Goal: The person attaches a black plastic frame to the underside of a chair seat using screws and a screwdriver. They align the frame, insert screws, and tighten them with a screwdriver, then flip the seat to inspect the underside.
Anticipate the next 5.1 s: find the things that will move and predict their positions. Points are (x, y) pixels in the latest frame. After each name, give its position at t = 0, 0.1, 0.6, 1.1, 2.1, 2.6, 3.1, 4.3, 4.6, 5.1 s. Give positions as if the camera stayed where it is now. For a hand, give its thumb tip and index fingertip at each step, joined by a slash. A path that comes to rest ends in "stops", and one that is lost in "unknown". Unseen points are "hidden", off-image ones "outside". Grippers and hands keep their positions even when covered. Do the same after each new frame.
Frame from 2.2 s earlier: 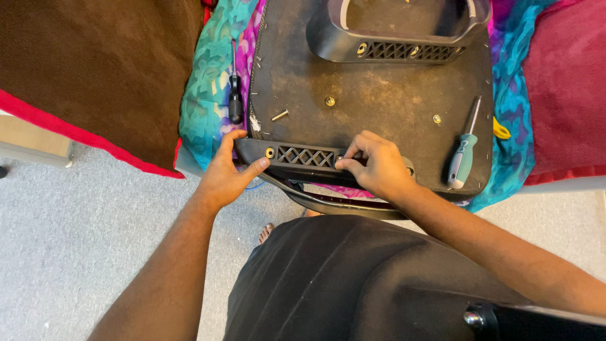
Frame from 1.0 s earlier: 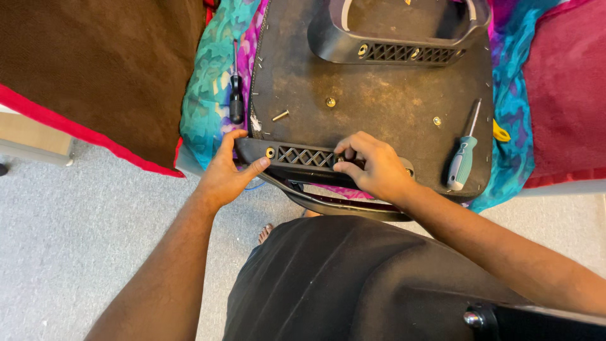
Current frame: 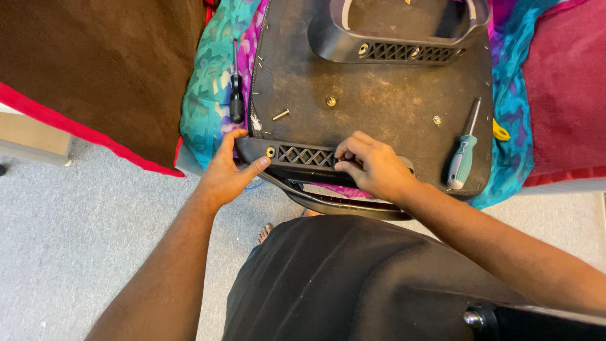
brass screw: (281, 115) (281, 115) (281, 115) (281, 115) (263, 133) (268, 140) (272, 148) stops
left hand: (268, 163)/(246, 131) (267, 163)/(245, 131) (265, 163)/(245, 131) (261, 149)/(227, 115) (266, 137)/(268, 128) (271, 155)/(277, 147) (275, 152)/(270, 141) (275, 154)/(266, 148) (277, 156)/(264, 143) (276, 154)/(265, 148)
right hand: (339, 168)/(342, 158) (342, 165)/(340, 157) (337, 162)/(343, 155) (347, 173)/(352, 146) (353, 163)/(354, 147) stops

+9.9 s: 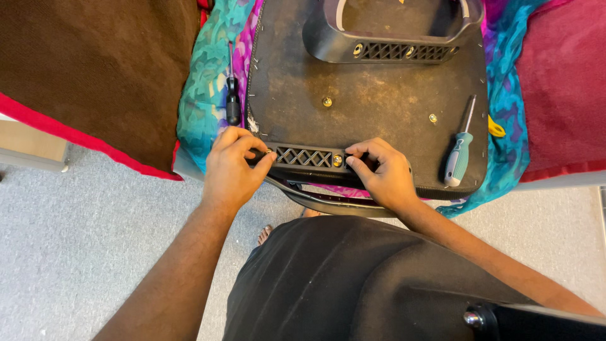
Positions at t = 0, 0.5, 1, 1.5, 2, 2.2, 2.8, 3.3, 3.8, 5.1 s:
brass screw: (269, 152) (269, 152) (268, 150) (270, 151) (269, 153) (270, 155) (270, 154) (268, 154) (232, 170) (242, 160)
teal and grey screwdriver: (459, 151) (459, 151) (460, 147) (426, 127) (310, 112) (293, 117) (264, 120) (235, 139) (226, 144) (242, 126)
left hand: (271, 156)/(263, 151) (270, 155)/(266, 152) (268, 156)/(269, 145) (269, 157)/(266, 141) (265, 155)/(267, 149) (267, 155)/(267, 149) (269, 158)/(267, 151) (265, 157)/(267, 149) (267, 166)/(268, 146) (268, 170)/(268, 150)
right hand: (350, 161)/(350, 153) (369, 154)/(369, 143) (444, 149)/(476, 127) (434, 143)/(454, 120) (315, 124)/(334, 61) (300, 127)/(313, 67) (285, 131)/(284, 68) (274, 128)/(258, 84) (261, 120)/(251, 71) (273, 112)/(253, 84)

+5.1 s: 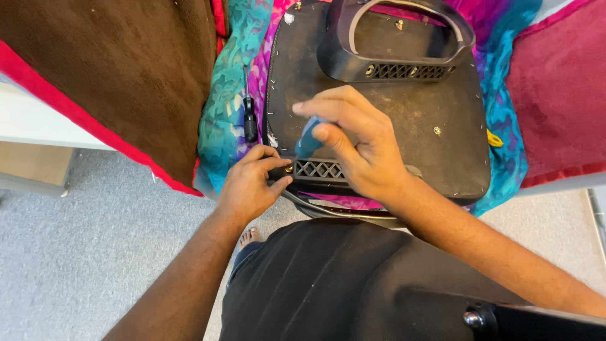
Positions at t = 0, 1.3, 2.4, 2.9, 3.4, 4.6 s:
brass screw: (289, 170) (276, 171) (280, 163) (278, 165) (281, 168) hidden
left hand: (289, 181)/(288, 163) (290, 181)/(287, 161) (284, 176)/(285, 154) (283, 175)/(285, 154) (287, 171)/(294, 141) (312, 158)/(302, 128)
right hand: (316, 127)/(298, 104) (307, 148)/(302, 104) (327, 122)/(312, 87) (312, 125)/(297, 95) (304, 128)/(295, 90) (294, 140)/(292, 105)

